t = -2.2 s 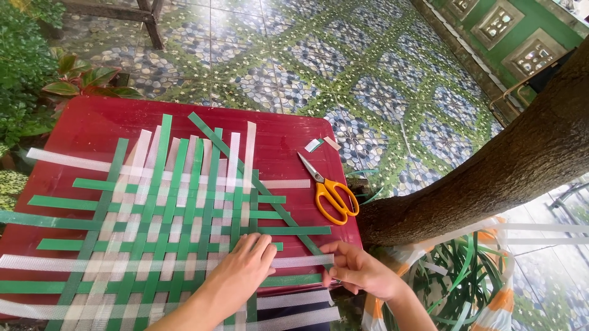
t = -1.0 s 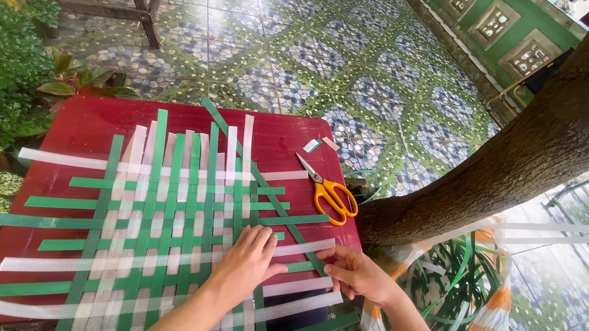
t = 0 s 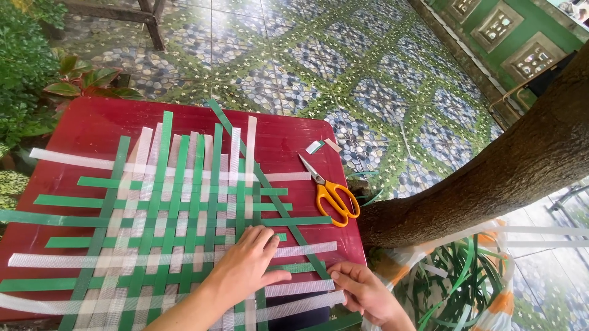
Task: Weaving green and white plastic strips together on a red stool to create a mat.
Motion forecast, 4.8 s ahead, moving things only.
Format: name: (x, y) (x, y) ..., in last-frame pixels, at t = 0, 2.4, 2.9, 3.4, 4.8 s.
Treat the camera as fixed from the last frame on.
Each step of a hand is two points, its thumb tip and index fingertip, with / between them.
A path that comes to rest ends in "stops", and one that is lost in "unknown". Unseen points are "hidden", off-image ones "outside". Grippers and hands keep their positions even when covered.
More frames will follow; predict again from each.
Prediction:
woven green and white mat: (170, 246) (166, 247) (176, 247) (192, 239) (192, 240)
dark green plastic strip: (273, 199) hidden (277, 234) (287, 224) (273, 218)
left hand: (291, 278)/(276, 239) (296, 296)/(280, 231) (232, 295)/(243, 219) (252, 276)/(254, 208) (243, 281)/(238, 216)

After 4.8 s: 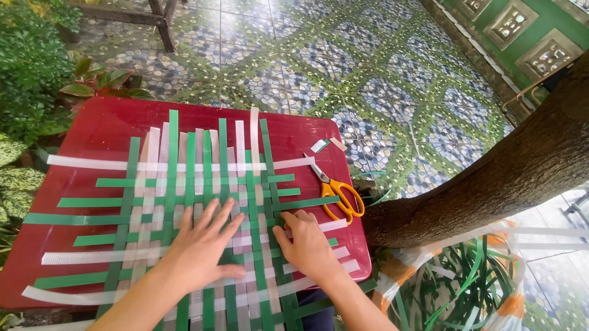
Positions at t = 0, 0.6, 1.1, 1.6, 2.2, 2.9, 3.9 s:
woven green and white mat: (198, 234) (203, 233) (201, 233) (202, 233) (202, 234) (200, 234) (170, 205)
dark green plastic strip: (277, 215) (277, 207) (276, 205) (278, 208) (278, 206) (274, 208) (234, 160)
left hand: (246, 275)/(243, 212) (199, 292)/(195, 233) (201, 290)/(194, 232) (202, 290)/(195, 233) (203, 290)/(198, 233) (202, 290)/(196, 233) (203, 262)/(169, 224)
right hand: (278, 227)/(283, 217) (289, 263)/(306, 282) (287, 271)/(303, 289) (293, 248)/(301, 261) (291, 206)/(290, 206) (289, 210)/(290, 220) (267, 224)/(263, 206)

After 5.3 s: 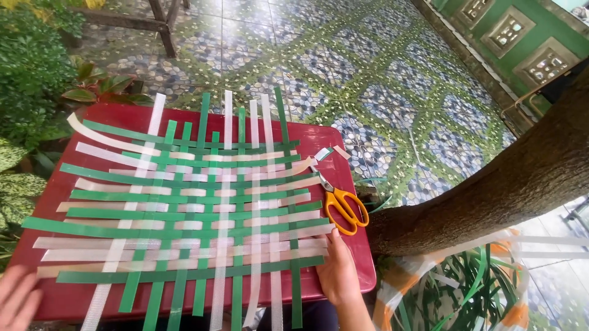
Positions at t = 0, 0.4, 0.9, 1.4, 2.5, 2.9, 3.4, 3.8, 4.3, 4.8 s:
dark green plastic strip: (189, 144) (201, 140) stops
left hand: (2, 296)/(17, 269) (25, 258)/(36, 249) (43, 262)/(45, 247) (43, 263)/(37, 251) (42, 261)/(49, 251) (44, 261)/(55, 249) stops
right hand: (334, 230)/(317, 221) (320, 228)/(308, 222) (341, 218)/(319, 208) (335, 220)/(316, 209) (336, 224)/(320, 207) (329, 229)/(330, 219) (333, 227)/(323, 214) (328, 229)/(325, 215) stops

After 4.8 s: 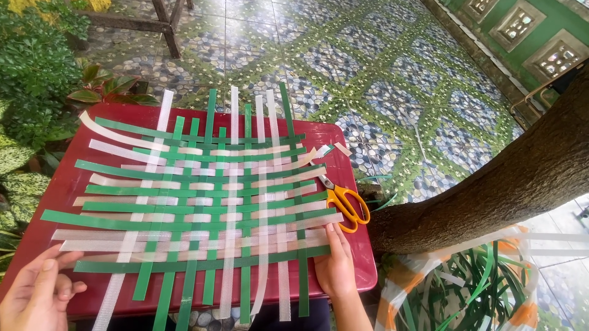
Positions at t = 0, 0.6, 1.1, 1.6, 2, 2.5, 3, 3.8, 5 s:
woven green and white mat: (204, 196) (204, 196) (205, 197) (205, 197) (205, 198) (205, 197) (205, 196) (205, 197) (180, 192)
dark green plastic strip: (199, 139) (199, 139) (199, 140) (200, 141) (200, 141) (200, 140) (200, 140) (200, 141) (235, 162)
left hand: (51, 264)/(61, 251) (52, 265)/(61, 250) (52, 261)/(63, 250) (53, 262)/(61, 250) (52, 262)/(61, 250) (53, 262)/(61, 250) (53, 263)/(60, 251) (53, 264)/(58, 249) (189, 315)/(182, 263)
right hand: (329, 228)/(328, 215) (329, 228)/(326, 214) (330, 231)/(331, 220) (329, 228)/(323, 213) (328, 228)/(321, 213) (328, 228)/(323, 212) (327, 227)/(321, 211) (329, 229)/(325, 215) (323, 255)/(307, 249)

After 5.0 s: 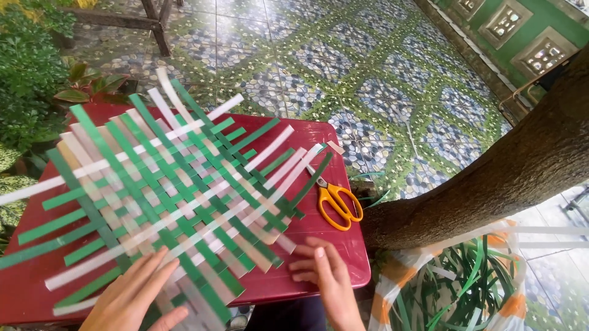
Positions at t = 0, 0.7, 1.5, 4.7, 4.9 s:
left hand: (186, 310)/(179, 259) (182, 319)/(175, 272) (211, 308)/(194, 259) unknown
right hand: (319, 249)/(303, 243) (287, 239)/(283, 231) (436, 276)/(459, 277) (385, 263)/(382, 246) (386, 261)/(379, 250)

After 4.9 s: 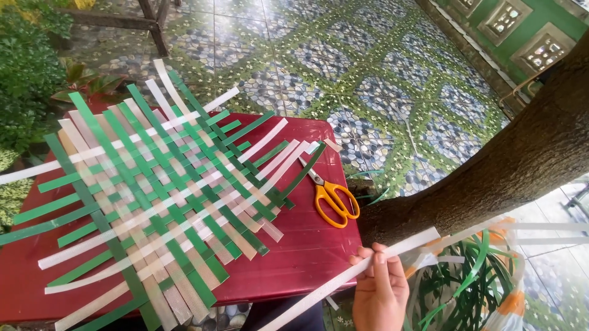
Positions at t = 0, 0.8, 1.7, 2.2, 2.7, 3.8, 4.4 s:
woven green and white mat: (165, 190) (165, 190) (150, 192) (148, 203) (149, 246) (146, 259) (149, 282)
dark green plastic strip: (226, 151) (226, 151) (153, 131) (135, 138) (129, 174) (129, 190) (129, 211)
long white plastic strip: (348, 275) (363, 288) (295, 286) (317, 253) (276, 206) (278, 215) (278, 218)
right hand: (381, 257)/(374, 247) (394, 265)/(370, 258) (307, 284)/(283, 312) (316, 259)/(308, 262) (277, 210)/(274, 214) (274, 206)/(275, 182) (276, 192)/(276, 175)

